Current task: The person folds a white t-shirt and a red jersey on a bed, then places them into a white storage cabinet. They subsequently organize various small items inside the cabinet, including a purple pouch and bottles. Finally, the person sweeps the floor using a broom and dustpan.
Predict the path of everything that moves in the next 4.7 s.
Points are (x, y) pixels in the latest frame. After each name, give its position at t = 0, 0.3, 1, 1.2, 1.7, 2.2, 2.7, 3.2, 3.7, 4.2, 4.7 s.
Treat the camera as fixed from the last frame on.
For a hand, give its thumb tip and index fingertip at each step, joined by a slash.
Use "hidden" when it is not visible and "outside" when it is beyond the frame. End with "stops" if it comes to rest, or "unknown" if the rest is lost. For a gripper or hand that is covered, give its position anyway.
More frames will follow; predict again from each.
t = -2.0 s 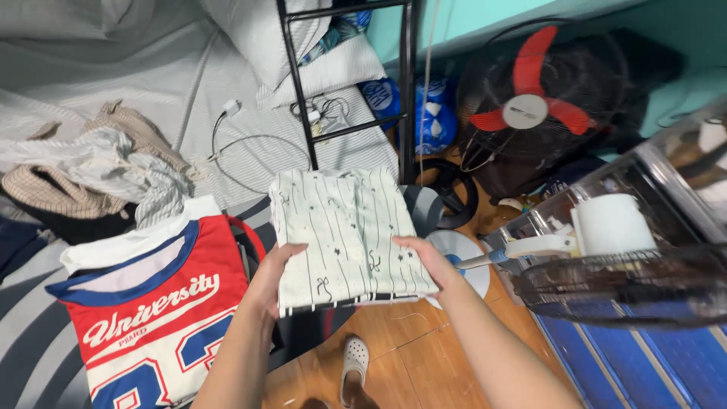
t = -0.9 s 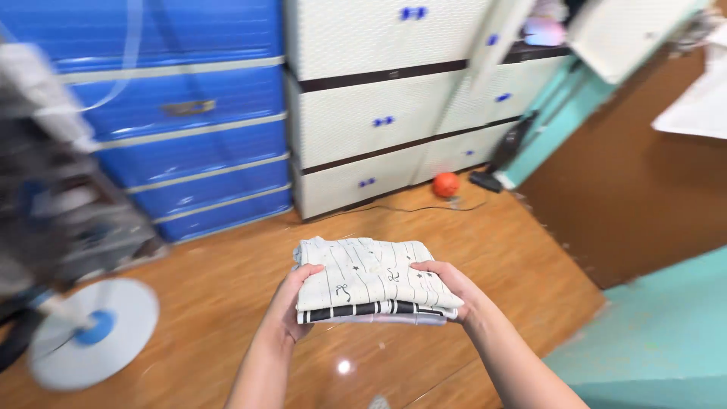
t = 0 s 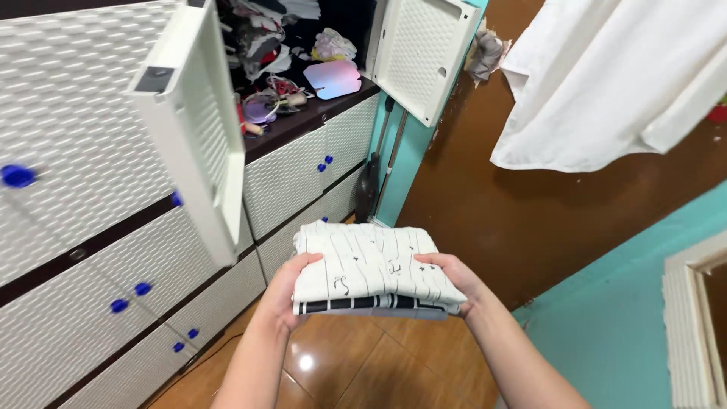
stack of folded clothes with white patterned top: (373, 269) (386, 192) (340, 106) (332, 74) (281, 10) outside outside outside outside outside hidden
left hand: (317, 258)/(336, 254) (343, 176)/(357, 180) (311, 88)/(317, 96) (302, 53)/(305, 56) outside outside outside (265, 3)/outside outside outside (269, 5)/(252, 1)
right hand: (418, 259)/(398, 263) (422, 182)/(404, 188) (367, 88)/(350, 96) (356, 61)/(340, 67) outside outside outside outside outside outside (333, 60)/(324, 37)

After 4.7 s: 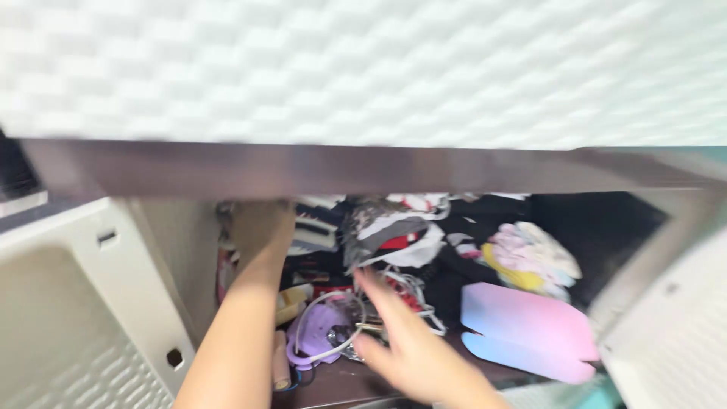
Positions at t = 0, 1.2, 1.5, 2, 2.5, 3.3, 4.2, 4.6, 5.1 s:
yellow carton: (293, 302) (293, 302) (293, 302) (303, 371) outside outside outside outside outside
red box: (130, 339) (130, 339) (295, 360) outside (248, 385) stops
left hand: (285, 192)/(263, 179) outside outside/(310, 378) outside/(307, 403) outside outside outside outside outside
right hand: (362, 347)/(366, 280) (445, 381)/(437, 347) outside/(444, 354) (330, 369)/(321, 347) outside (261, 341)/(261, 330) (261, 299)/(239, 301) (319, 332)/(299, 338) (303, 331)/(290, 330)

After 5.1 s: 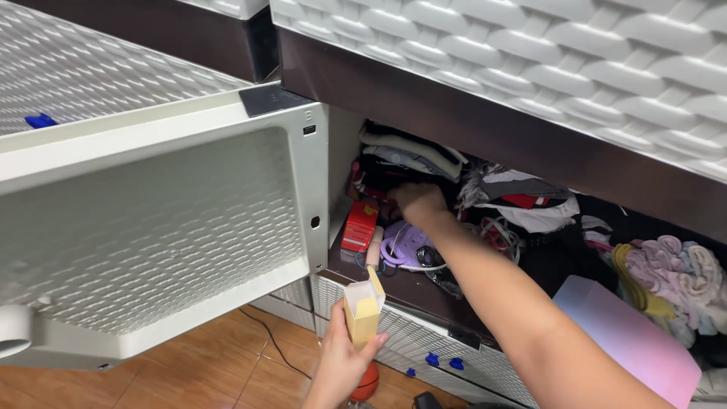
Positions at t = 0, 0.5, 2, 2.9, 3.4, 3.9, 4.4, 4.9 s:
yellow carton: (363, 312) (357, 291) (512, 256) stops
clear plastic bag of black hair ties: (438, 268) (438, 268) (410, 265) (408, 242) (418, 245) (390, 277) (358, 319) (388, 377)
left hand: (383, 332)/(355, 298) (379, 317)/(350, 284) (385, 232)/(393, 224) (398, 253)/(413, 219) (384, 248)/(399, 203) (383, 301)/(361, 251) (341, 328)/(342, 319) (370, 307)/(373, 307)
right hand: (400, 206)/(390, 198) (394, 208)/(398, 199) (424, 282)/(416, 280) (417, 232)/(419, 225) (446, 222)/(434, 207) (422, 279)/(415, 261) (411, 312)/(405, 307) (414, 329)/(413, 325)

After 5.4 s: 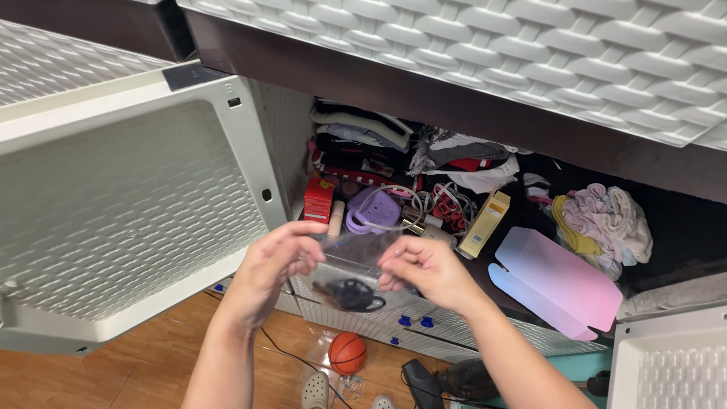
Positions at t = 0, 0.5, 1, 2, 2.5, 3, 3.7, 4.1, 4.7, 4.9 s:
clear plastic bag of black hair ties: (350, 281) (356, 301) (352, 300) (697, 272) outside outside (684, 357) stops
purple pouch with handles: (373, 211) (373, 211) (373, 211) (373, 211) (373, 211) (373, 211) (373, 211) (373, 208) (349, 218) (340, 223)
small white stick: hidden hidden hidden hidden hidden hidden hidden (379, 216) (396, 228) (414, 251)
left hand: (325, 252)/(337, 234) (314, 274)/(327, 274) (347, 302)/(339, 280) (401, 243)/(428, 229) (720, 348)/outside outside (381, 241)/(389, 236) (330, 246)/(336, 231) (379, 262)/(343, 185) (372, 261)/(346, 191)
right hand: (388, 263)/(382, 265) (407, 257)/(392, 259) (374, 288)/(361, 247) (694, 242)/(713, 232) outside outside (433, 237)/(431, 220) (388, 226)/(387, 221) (382, 240)/(387, 226) (407, 235)/(408, 228)

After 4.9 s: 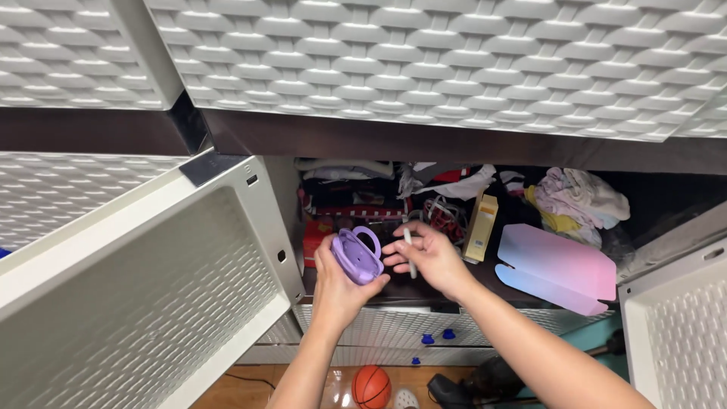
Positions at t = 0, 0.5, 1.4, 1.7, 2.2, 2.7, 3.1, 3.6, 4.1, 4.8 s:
purple pouch with handles: (357, 256) (364, 271) (380, 277) (383, 272) (376, 269) (375, 266) (381, 274) (377, 271) (380, 272) (375, 266)
red box: (316, 241) (316, 241) (363, 200) (377, 162) (371, 187) stops
slim beige cosmetic tube: (387, 198) (387, 198) (387, 198) (387, 198) (387, 198) (394, 200) (400, 182) (374, 192) (394, 214) (394, 214)
left hand: (384, 278)/(332, 233) (385, 289)/(347, 239) (401, 292)/(363, 252) (403, 289)/(363, 250) (404, 285)/(368, 248) (401, 282)/(360, 242) (400, 293)/(365, 250) (400, 289)/(359, 248) (401, 293)/(363, 247) (404, 286)/(358, 242)
right hand: (399, 243)/(395, 237) (427, 249)/(422, 247) (362, 228)/(360, 195) (379, 182)/(379, 174) (373, 224)/(360, 207) (382, 235)/(386, 230) (397, 206)/(392, 192) (373, 212)/(364, 191) (430, 215)/(421, 206) (468, 242)/(451, 225)

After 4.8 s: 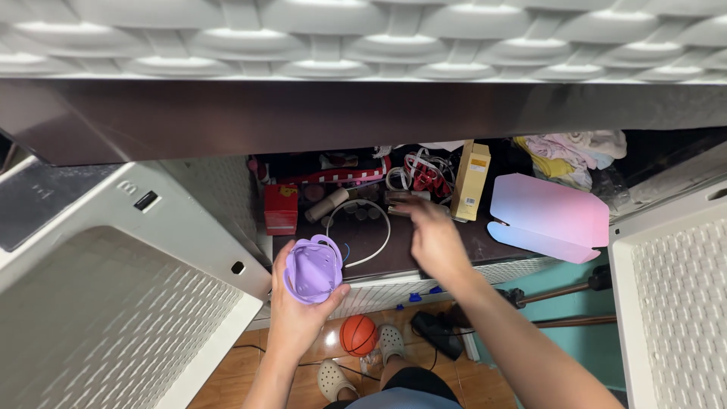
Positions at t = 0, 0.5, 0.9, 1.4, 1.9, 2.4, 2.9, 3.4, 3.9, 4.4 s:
purple pouch with handles: (314, 269) (365, 277) (353, 272) (340, 276) (318, 275) (312, 255) (318, 257) (325, 265) (320, 269) (322, 258)
red box: (281, 209) (281, 209) (281, 209) (281, 209) (281, 209) (281, 209) (258, 247) (261, 232) (271, 223) (271, 223)
slim beige cosmetic tube: (326, 206) (326, 206) (326, 206) (326, 206) (326, 206) (326, 206) (325, 200) (324, 195) (295, 205) (269, 215)
brown bottle with white cap: (407, 197) (407, 197) (406, 207) (363, 200) (317, 225) (317, 209) (298, 218) (309, 228) (320, 215) (281, 196)
beige bottle with gold cap: (400, 210) (417, 223) hidden hidden hidden (379, 249) stops
left hand: (348, 289)/(292, 241) (378, 307)/(349, 241) (372, 302)/(340, 243) (361, 305)/(329, 245) (341, 298)/(293, 249) (333, 277)/(289, 235) (330, 279)/(300, 240) (335, 292)/(309, 244) (333, 297)/(309, 244) (335, 285)/(308, 234)
right hand: (420, 228)/(402, 209) (406, 232)/(419, 200) (423, 219)/(420, 199) (376, 208)/(375, 191) (337, 219)/(331, 208) (331, 210)/(330, 196) (305, 203)/(289, 194) (338, 177)/(334, 168) (336, 213)/(321, 204) (289, 208)/(284, 187)

